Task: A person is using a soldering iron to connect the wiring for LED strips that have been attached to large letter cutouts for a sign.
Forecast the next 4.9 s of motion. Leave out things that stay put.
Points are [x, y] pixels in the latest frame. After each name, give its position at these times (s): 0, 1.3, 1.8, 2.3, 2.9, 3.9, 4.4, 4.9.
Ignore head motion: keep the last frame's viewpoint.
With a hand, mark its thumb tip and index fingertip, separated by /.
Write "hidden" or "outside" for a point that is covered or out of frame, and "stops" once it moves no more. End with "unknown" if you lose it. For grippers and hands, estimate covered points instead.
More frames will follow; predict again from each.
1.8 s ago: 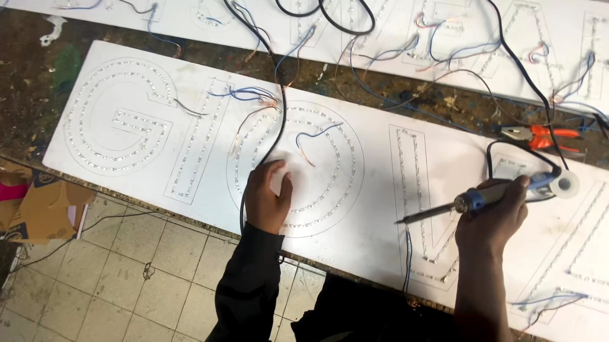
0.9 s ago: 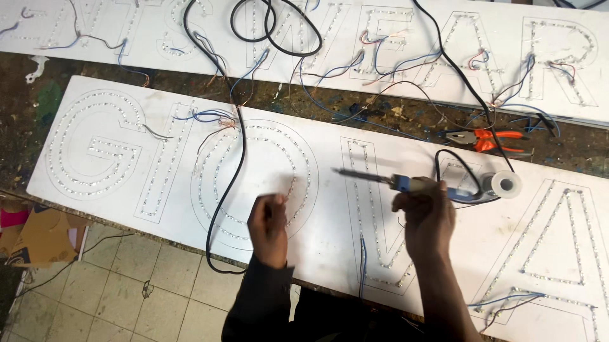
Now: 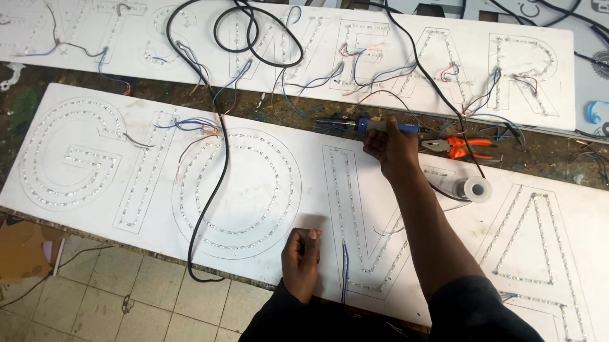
blue-handled soldering iron: [364, 124] hidden hidden hidden [388, 106] [332, 108] [305, 103] [322, 93]
short blue and brown wire pair: hidden hidden hidden hidden hidden [354, 119] [342, 111] [356, 115]
left hand: [311, 232]/[319, 238] [309, 229]/[320, 231] [312, 231]/[321, 234] [313, 232]/[321, 234] [311, 228]/[319, 232] [356, 126]/[361, 125] [338, 113]/[343, 110] [347, 113]/[352, 111]

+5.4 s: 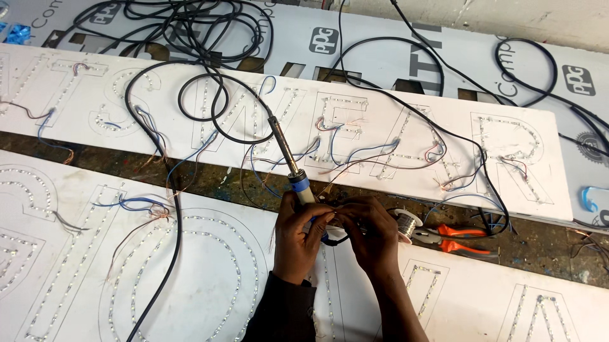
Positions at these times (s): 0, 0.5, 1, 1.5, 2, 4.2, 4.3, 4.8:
blue-handled soldering iron: [300, 182] [286, 190] [290, 199] [285, 197] [294, 196] [292, 191] [297, 194] [319, 206]
left hand: [328, 210]/[331, 210] [325, 211]/[327, 210] [324, 214]/[329, 211] [324, 213]/[324, 213] [326, 217]/[327, 209] [334, 211]/[330, 213] [334, 213]/[330, 216] [342, 231]/[341, 229]

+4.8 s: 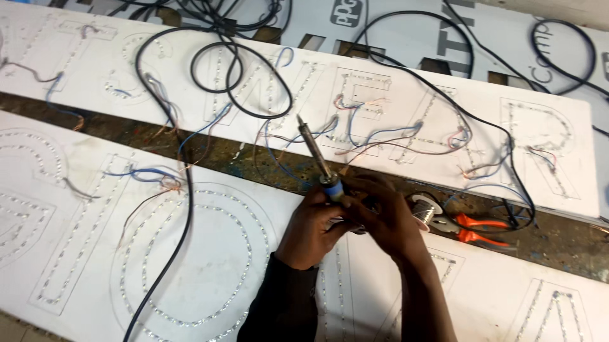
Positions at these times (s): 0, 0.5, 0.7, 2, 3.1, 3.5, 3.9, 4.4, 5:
blue-handled soldering iron: [333, 189] [330, 191] [345, 182] [348, 182] [350, 186] [350, 183] [351, 184] [360, 192] [380, 188]
short blue and brown wire pair: hidden hidden hidden hidden hidden [189, 200] [138, 186] [279, 206] [327, 209]
left hand: [356, 216]/[355, 214] [352, 225]/[348, 222] [343, 212]/[346, 207] [120, 167]/[116, 175] [140, 199]/[156, 181] [176, 203]/[187, 198] [126, 183]/[131, 178] [272, 213]/[290, 199] [322, 210]/[322, 199]
right hand: [339, 203]/[341, 181] [339, 198]/[332, 188] [347, 191]/[339, 183] [350, 199]/[334, 188] [349, 203]/[335, 195] [347, 201]/[334, 195] [347, 201]/[336, 192] [333, 213]/[333, 201] [341, 201]/[342, 198]

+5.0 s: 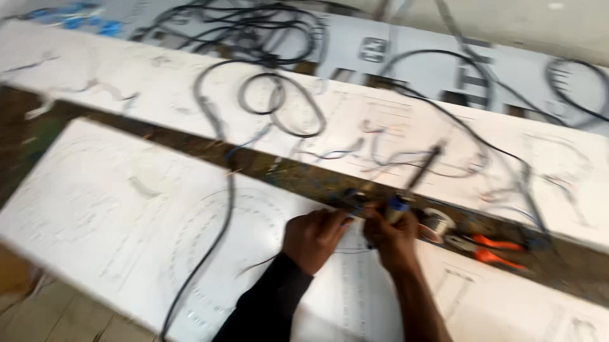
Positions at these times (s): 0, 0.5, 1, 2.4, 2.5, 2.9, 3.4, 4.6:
blue-handled soldering iron: [400, 204] [438, 198] [419, 199] [422, 196] [424, 196] [420, 196] [417, 201] [405, 204]
short blue and brown wire pair: [350, 219] hidden hidden hidden hidden hidden [355, 192] [366, 202]
left hand: [346, 219]/[347, 210] [217, 184]/[215, 183] [109, 163]/[107, 153] [263, 171]/[263, 179] [232, 173]/[246, 162] [143, 151]/[179, 139] [358, 191]/[365, 185] [363, 199]/[368, 201]
right hand: [363, 214]/[365, 211] [406, 199]/[407, 212] [387, 204]/[388, 208] [389, 202]/[389, 205] [391, 201]/[391, 205] [389, 202]/[390, 203] [387, 206]/[390, 209] [373, 206]/[372, 205]

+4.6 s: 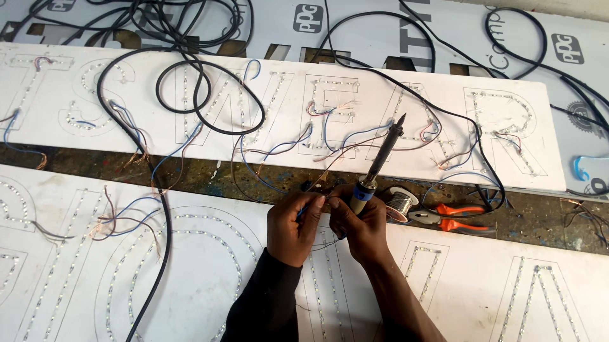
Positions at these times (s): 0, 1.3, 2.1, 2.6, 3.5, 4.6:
blue-handled soldering iron: [364, 191] [354, 193] [354, 193] [453, 182] [314, 231] [352, 217]
short blue and brown wire pair: [322, 198] [316, 202] [314, 203] [299, 203] [271, 266] [312, 254]
left hand: [317, 196]/[324, 196] [314, 199]/[314, 199] [307, 197]/[309, 198] [305, 193]/[309, 187] [269, 259]/[278, 256] [302, 235]/[305, 236]
right hand: [331, 200]/[329, 198] [321, 202]/[322, 202] [323, 204]/[322, 205] [413, 187]/[402, 189] [307, 249]/[313, 244] [325, 237]/[325, 232]

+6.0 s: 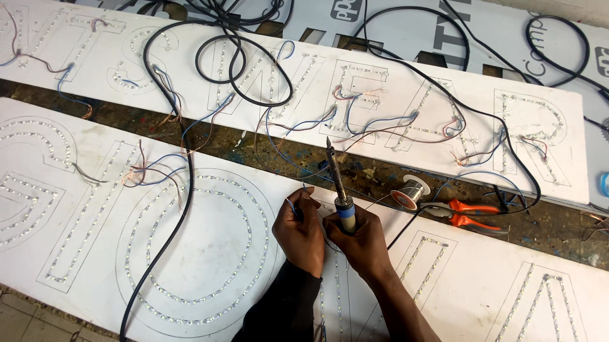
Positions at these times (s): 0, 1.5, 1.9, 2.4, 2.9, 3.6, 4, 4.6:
blue-handled soldering iron: [345, 208] [376, 179] [449, 154] [427, 171] [415, 182] stops
short blue and brown wire pair: [316, 219] [325, 218] [324, 224] [336, 238] [340, 236] [343, 236] stops
left hand: [304, 195]/[311, 191] [314, 196]/[321, 200] [316, 201]/[324, 205] [325, 220]/[330, 220] [326, 210]/[329, 220] [329, 211]/[334, 221] [331, 211]/[335, 222] [332, 213]/[340, 219]
right hand: [328, 225]/[327, 222] [377, 206]/[389, 171] [450, 199]/[459, 178] [468, 157]/[442, 184] [444, 164]/[426, 176] [439, 168]/[423, 178] [438, 169]/[423, 179] [441, 169]/[430, 178]

